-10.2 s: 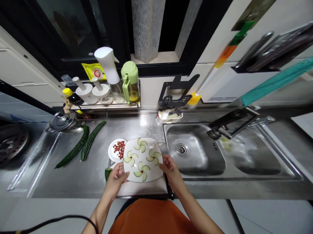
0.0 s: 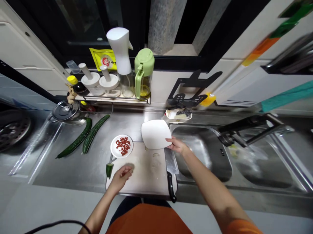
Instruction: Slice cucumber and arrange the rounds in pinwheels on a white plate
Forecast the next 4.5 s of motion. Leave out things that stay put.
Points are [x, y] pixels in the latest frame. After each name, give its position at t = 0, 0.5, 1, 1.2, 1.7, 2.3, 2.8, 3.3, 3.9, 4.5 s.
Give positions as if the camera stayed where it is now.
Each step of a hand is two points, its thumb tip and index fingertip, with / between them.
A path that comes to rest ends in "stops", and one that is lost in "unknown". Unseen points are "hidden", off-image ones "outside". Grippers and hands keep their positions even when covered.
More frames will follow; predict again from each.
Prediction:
empty white square plate: [156, 134] [151, 130] stops
short cucumber piece: [109, 170] [109, 170] [109, 170] [109, 170] [109, 170] [110, 168] [146, 165] stops
black-handled kitchen knife: [170, 174] [170, 174] [170, 174] [170, 174] [170, 174] [170, 168] [168, 167] [156, 166] [154, 167] [156, 174]
left hand: [133, 171]/[132, 169] [133, 171]/[132, 170] [133, 171]/[133, 170] [133, 172]/[132, 171] [122, 172]/[121, 171] [115, 168]/[108, 166] [149, 168]/[146, 163] [147, 169]/[149, 164] stops
right hand: [166, 140]/[164, 136] [158, 136]/[158, 132] [156, 137]/[157, 133] [156, 137]/[158, 137] [159, 138]/[164, 139] [167, 174]/[171, 169] [172, 179]/[170, 175] [161, 177]/[158, 173] [166, 182]/[157, 172] [172, 193]/[160, 180]

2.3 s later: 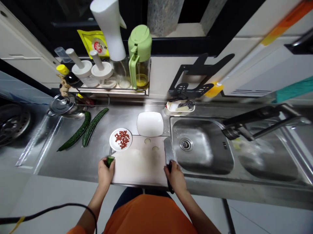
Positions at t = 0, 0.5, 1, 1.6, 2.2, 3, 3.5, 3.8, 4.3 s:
short cucumber piece: [110, 161] [145, 158] [147, 157] [145, 155] stops
black-handled kitchen knife: [169, 161] [167, 160] [155, 159] [153, 160] [155, 167] [155, 166] [154, 165] [153, 164] [152, 163]
left hand: [114, 161]/[108, 159] [148, 161]/[146, 156] [147, 162]/[148, 157] stops
right hand: [167, 167]/[170, 162] [172, 171]/[169, 167] [160, 170]/[157, 166] [165, 174]/[157, 164] [170, 185]/[159, 172] [170, 182]/[160, 173] [168, 180]/[158, 172] [167, 178]/[158, 172] [165, 177]/[156, 170]

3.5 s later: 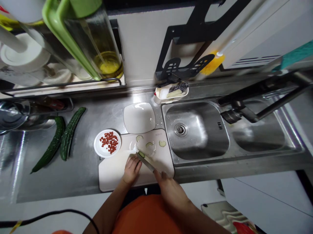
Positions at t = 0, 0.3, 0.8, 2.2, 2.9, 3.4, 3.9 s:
black-handled kitchen knife: [149, 165] [148, 164] [146, 163] [144, 158] [142, 157] [147, 163] [150, 167]
right hand: [166, 181]/[155, 173] [165, 180]/[154, 172] [163, 178]/[152, 170] [155, 169]/[148, 164] [153, 166]/[147, 162] [164, 177]/[154, 169] [168, 182]/[156, 173]

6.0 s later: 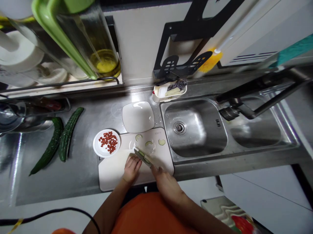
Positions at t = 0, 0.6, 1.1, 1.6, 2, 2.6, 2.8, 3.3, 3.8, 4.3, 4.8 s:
black-handled kitchen knife: [146, 161] [145, 158] [143, 157] [148, 153] [148, 160] [150, 165] [150, 164] [148, 163] [147, 162] [146, 161] [145, 159]
right hand: [162, 174]/[152, 168] [158, 170]/[149, 164] [155, 166]/[147, 160] [160, 167]/[153, 162] [166, 178]/[156, 169] [167, 179]/[156, 173] [166, 179]/[156, 173] [165, 176]/[154, 171] [162, 175]/[153, 170] [160, 172]/[152, 166] [157, 169]/[150, 164]

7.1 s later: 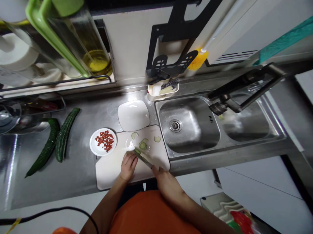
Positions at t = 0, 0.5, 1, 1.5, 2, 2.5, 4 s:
black-handled kitchen knife: [146, 161] [145, 160] [144, 160] [143, 158] [141, 156] [141, 154] [144, 157]
right hand: [162, 173]/[153, 170] [161, 172]/[152, 167] [160, 170]/[151, 166] [157, 168]/[149, 165] [155, 166]/[148, 162] [152, 164]/[146, 160] [161, 172]/[150, 161]

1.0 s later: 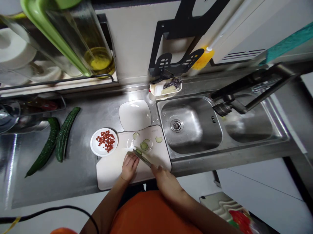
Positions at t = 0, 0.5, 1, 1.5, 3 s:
black-handled kitchen knife: [146, 161] [144, 159] [143, 157] [142, 155] [145, 158]
right hand: [162, 172]/[152, 167] [159, 170]/[150, 166] [157, 167]/[149, 163] [154, 165]/[147, 161] [163, 173]/[151, 162]

